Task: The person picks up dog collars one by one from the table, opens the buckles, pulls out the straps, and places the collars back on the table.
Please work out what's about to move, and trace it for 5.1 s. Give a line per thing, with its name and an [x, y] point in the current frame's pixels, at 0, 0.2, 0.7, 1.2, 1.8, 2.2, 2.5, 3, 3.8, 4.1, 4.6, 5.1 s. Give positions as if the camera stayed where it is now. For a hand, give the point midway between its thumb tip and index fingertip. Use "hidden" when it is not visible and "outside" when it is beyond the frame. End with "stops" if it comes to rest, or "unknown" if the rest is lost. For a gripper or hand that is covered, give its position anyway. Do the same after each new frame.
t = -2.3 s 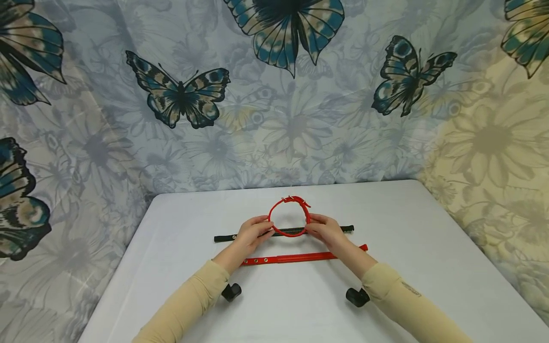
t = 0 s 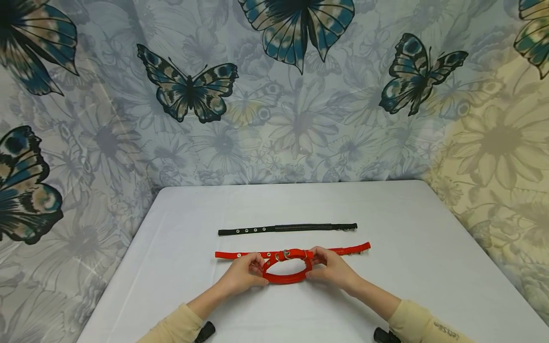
left hand: [274, 276] [274, 276] [274, 270] [274, 271] [275, 269] [275, 268] [274, 268] [278, 267] [278, 266] [282, 263] [283, 261] [290, 259]
right hand: [313, 268] [313, 268] [313, 268] [312, 267] [312, 266] [312, 267] [310, 264] [311, 263] [308, 262] [307, 262] [305, 260] [303, 260]

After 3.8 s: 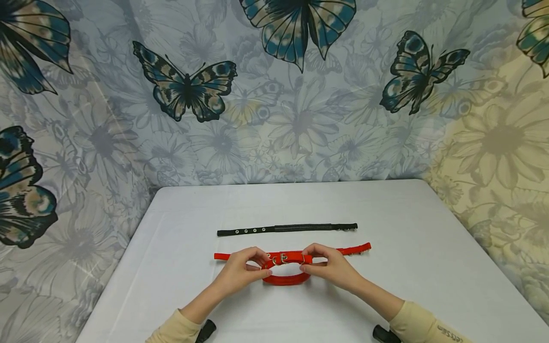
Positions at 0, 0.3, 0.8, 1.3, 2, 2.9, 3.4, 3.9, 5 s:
left hand: [278, 268] [282, 264] [283, 263] [290, 261] [301, 262] [301, 258] [299, 256] [302, 258] [304, 254]

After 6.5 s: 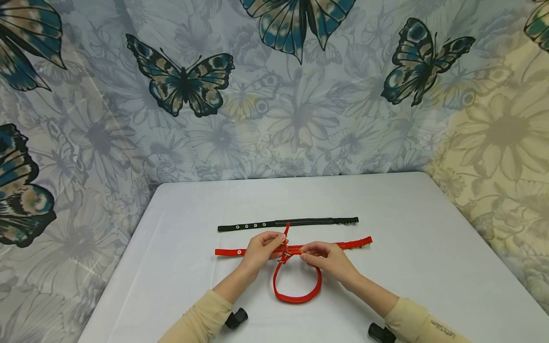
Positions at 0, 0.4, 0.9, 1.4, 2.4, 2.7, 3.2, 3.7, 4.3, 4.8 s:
left hand: [293, 238] [295, 240] [294, 238] [294, 238] [293, 260] [292, 266] [295, 263] stops

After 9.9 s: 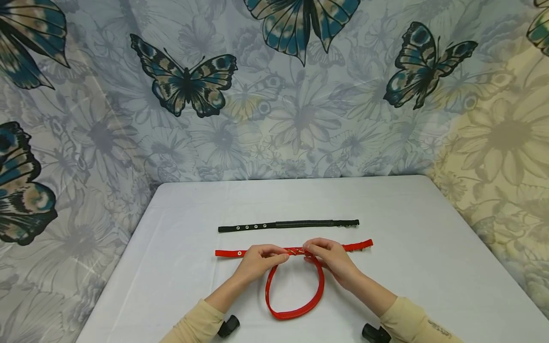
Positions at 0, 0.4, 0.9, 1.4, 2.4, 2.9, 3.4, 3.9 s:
red dog collar: [294, 285] [290, 289] [287, 292] [288, 287] [289, 287] [297, 282] [298, 273] [298, 274]
left hand: [295, 257] [296, 260] [294, 264] [295, 262] [288, 257] [267, 252] [247, 260] [242, 277]
right hand: [312, 246] [304, 260] [305, 263] [307, 258] [312, 251] [338, 248] [363, 245] [375, 263]

